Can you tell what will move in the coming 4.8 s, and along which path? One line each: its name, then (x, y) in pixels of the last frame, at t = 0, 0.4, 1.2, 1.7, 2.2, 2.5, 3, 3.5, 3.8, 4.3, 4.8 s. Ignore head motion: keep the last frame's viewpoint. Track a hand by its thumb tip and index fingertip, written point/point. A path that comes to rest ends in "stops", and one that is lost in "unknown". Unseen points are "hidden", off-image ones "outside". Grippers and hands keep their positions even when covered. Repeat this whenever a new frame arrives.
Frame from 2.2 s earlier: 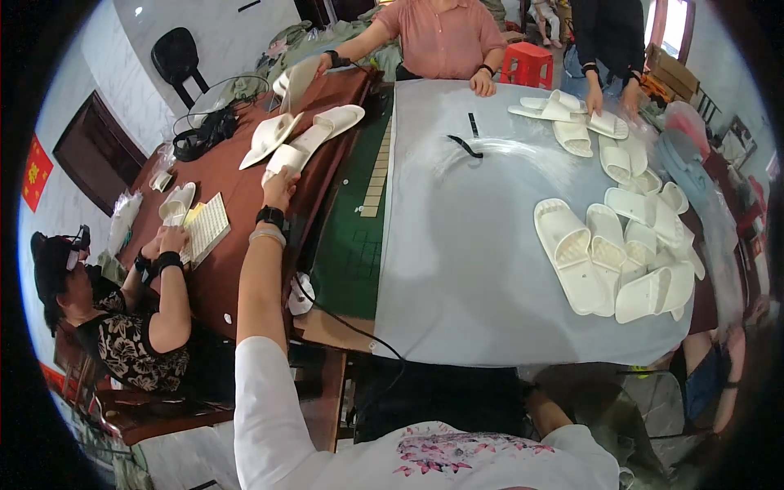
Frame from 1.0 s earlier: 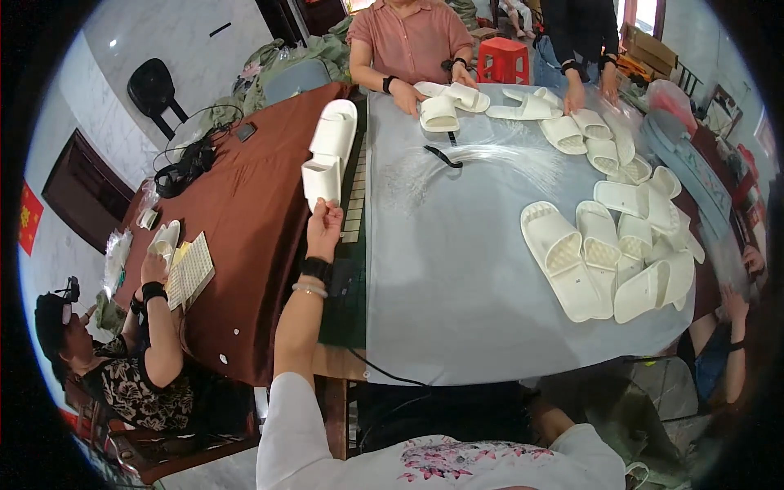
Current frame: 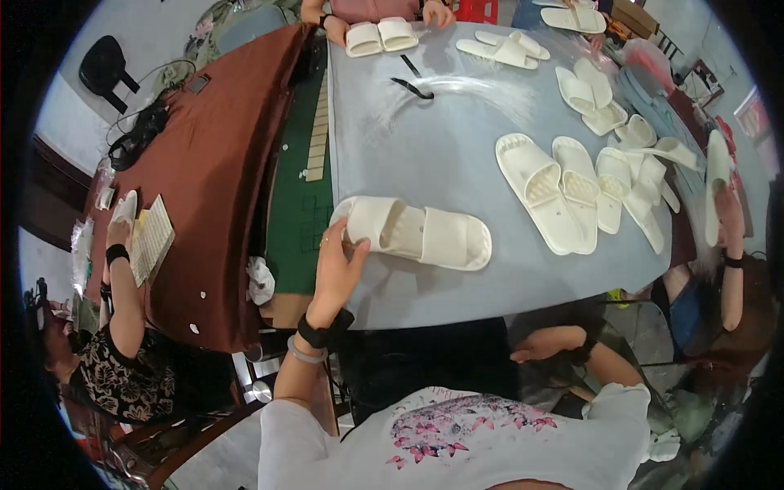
white slide slipper: (380, 225) (377, 222) (415, 215) (419, 218) (419, 218) (466, 248) (468, 253) (466, 231) stops
white slide slipper: (445, 239) (436, 242) (415, 272) (403, 269) (412, 252) (413, 267) (412, 263) (412, 264) (412, 262) (408, 255) (408, 255)
left hand: (363, 244)/(346, 223) (369, 244)/(349, 224) (371, 244)/(359, 224) (425, 302)/(409, 267) (407, 262)/(402, 224) (453, 233)/(437, 185) (449, 236)/(436, 191) (451, 237)/(429, 184) (447, 237)/(423, 182) (392, 120)/(386, 115) (389, 104)/(385, 104)
right hand: (517, 356)/(516, 354) (464, 254)/(428, 234) (428, 253)/(435, 225) (416, 239)/(405, 236) (473, 250)/(450, 253) (464, 216)/(462, 187) (446, 213)/(448, 182) (410, 219)/(423, 179) (425, 193)/(427, 176) (426, 202)/(413, 199) (418, 210)/(406, 205)

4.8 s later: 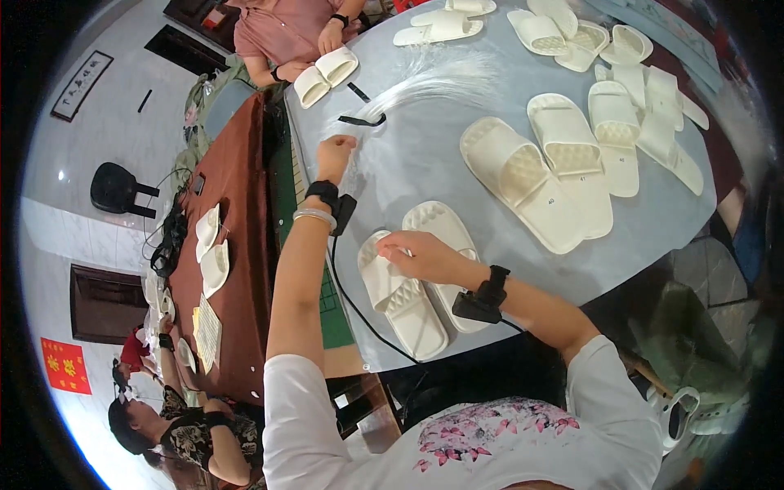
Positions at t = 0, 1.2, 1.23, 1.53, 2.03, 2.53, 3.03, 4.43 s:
thin clear plastic tie: (356, 143) (334, 150) (333, 149) (297, 135) (194, 236) (399, 325) (392, 360) (412, 355)
left hand: (362, 139)/(361, 139) (333, 153)/(328, 156) (327, 153)/(323, 155) (280, 144)/(281, 150) (179, 252)/(186, 246) (408, 340)/(402, 341) (381, 365)/(377, 369) (368, 354)/(373, 364)
right hand: (397, 249)/(390, 244) (400, 246)/(393, 243) (399, 246)/(393, 243) (402, 245)/(396, 240) (405, 243)/(398, 239) (403, 259)/(389, 271) (517, 276)/(507, 268) (456, 329)/(452, 337)

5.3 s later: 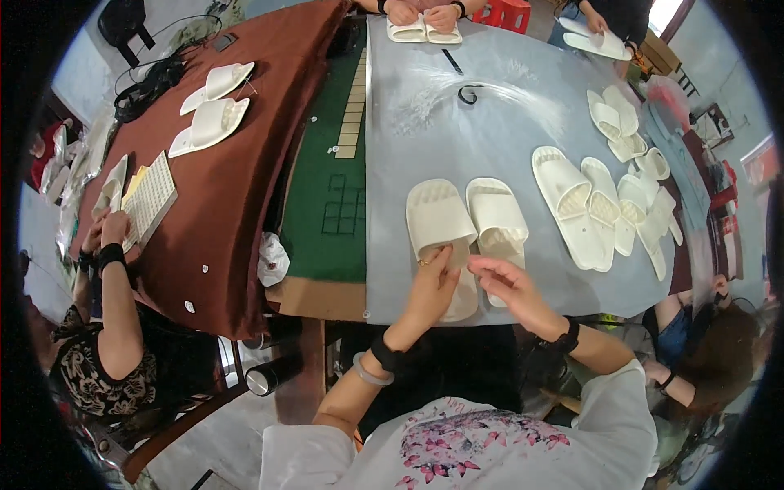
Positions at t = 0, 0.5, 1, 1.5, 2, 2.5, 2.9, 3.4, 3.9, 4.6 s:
white slide slipper: (441, 239) (440, 237) (439, 233) (439, 232) (440, 231) (449, 256) stops
thin clear plastic tie: (461, 260) (447, 250) (444, 244) (449, 251) (452, 234) (442, 221) (455, 216) (510, 251) hidden hidden
left hand: (457, 271)/(450, 245) (455, 275)/(454, 248) (456, 274)/(458, 248) (462, 288)/(449, 256) (469, 279)/(453, 243) (409, 198)/(400, 199) (432, 188)/(420, 191) (480, 173)/(469, 163) (498, 215)/(489, 212) (501, 222)/(502, 216)
right hand: (486, 280)/(476, 260) (452, 250)/(452, 248) (449, 243)/(449, 246) (456, 249)/(457, 252) (460, 237)/(455, 236) (481, 223)/(473, 221) (499, 228)/(487, 229) (519, 257)/(509, 259) (484, 243)/(479, 227) (504, 240)/(498, 223)

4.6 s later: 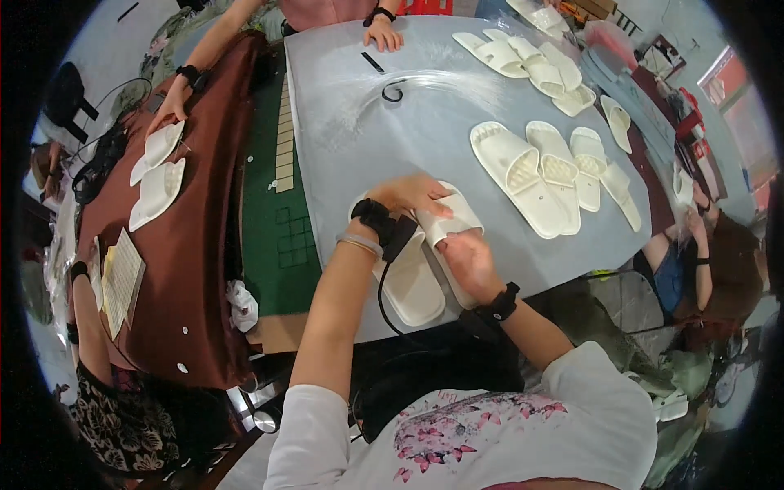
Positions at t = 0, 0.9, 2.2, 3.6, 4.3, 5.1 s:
white slide slipper: (452, 233) (447, 219) (447, 219) (447, 219) (447, 219) (517, 184)
white slide slipper: (407, 272) (407, 272) (407, 272) (407, 272) (407, 272) (472, 204)
thin clear plastic tie: hidden (393, 169) (397, 161) (399, 168) (416, 169) hidden
left hand: (449, 216)/(452, 208) (388, 157)/(381, 151) (387, 167)/(394, 173) (392, 170)/(397, 177) (373, 161)/(373, 156) (367, 135)/(361, 131)
right hand: (456, 234)/(446, 218) (407, 173)/(395, 175) (412, 158)/(397, 156) (409, 165)/(402, 167) (449, 146)/(444, 144) (493, 230)/(477, 204)

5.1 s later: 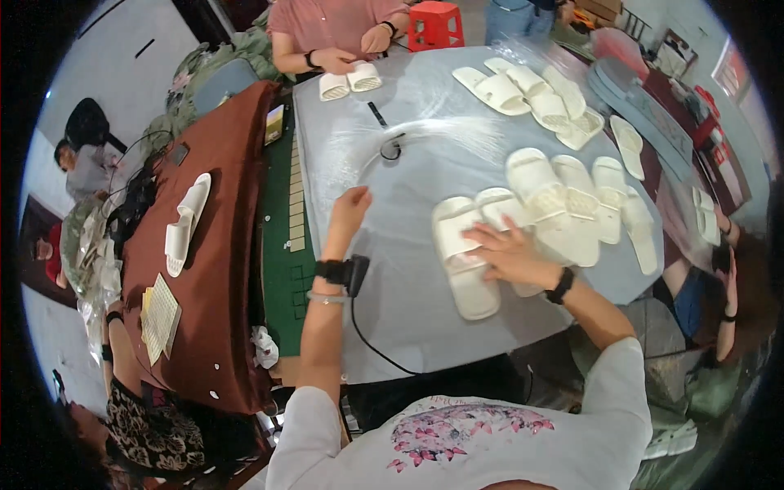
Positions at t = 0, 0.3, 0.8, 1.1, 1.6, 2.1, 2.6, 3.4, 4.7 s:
white slide slipper: (510, 236) (555, 213) (557, 207) stops
white slide slipper: (466, 257) (513, 218) (519, 209) stops
curled black strap: (391, 148) (388, 147) (391, 149) (385, 139) (376, 122) (403, 118) (400, 127) (390, 131) (401, 133)
short flat black strap: (377, 114) (377, 114) (377, 114) (384, 120) (388, 102) (406, 109) (415, 108) (393, 112) (401, 111)
left hand: (365, 192)/(361, 186) (388, 159)/(380, 155) (385, 161)/(382, 153) (390, 146)/(389, 145) (383, 129)/(391, 126) (409, 129)/(407, 122) (404, 124)/(410, 131) (389, 127)/(391, 121) (397, 124)/(399, 125)
right hand: (490, 280)/(473, 256) (532, 212)/(527, 205) (375, 98)/(381, 95) (385, 108)/(388, 107) (399, 107)/(404, 108) (409, 123)/(411, 121) (416, 113)/(416, 109) (399, 116)/(397, 136) (405, 120)/(406, 120)

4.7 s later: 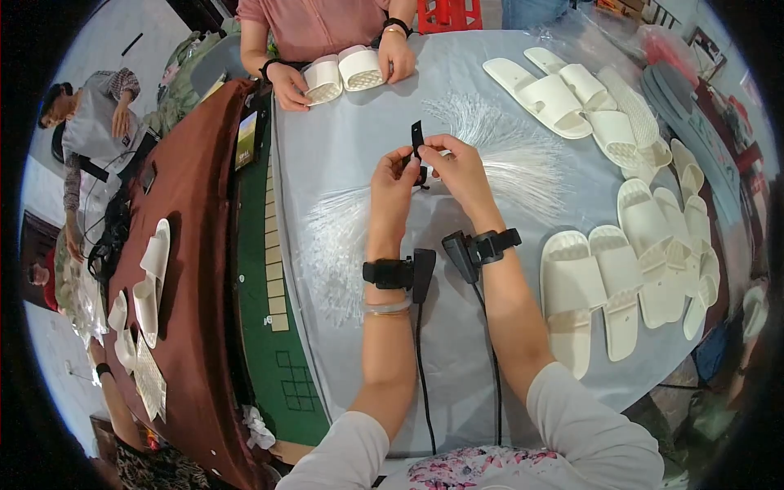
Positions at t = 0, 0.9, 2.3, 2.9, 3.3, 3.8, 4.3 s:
curled black strap: (418, 171) (414, 170) (402, 167) (404, 194) stops
short flat black strap: (416, 137) (422, 164) (444, 152) (446, 159) stops
white slide slipper: (146, 310) (146, 310) (146, 310) (146, 310) (146, 310) (155, 293) (149, 286)
white slide slipper: (157, 251) (157, 251) (157, 251) (157, 251) (157, 251) (174, 229) (143, 222)
left hand: (410, 156)/(414, 155) (414, 161)/(415, 156) (372, 173)/(360, 166) (322, 149)/(300, 143) (292, 243)/(247, 223) (180, 268)/(146, 263) (146, 284)/(155, 271)
right hand: (423, 150)/(423, 147) (430, 169)/(428, 166) (452, 146)/(456, 161) (489, 127)/(502, 106) unknown

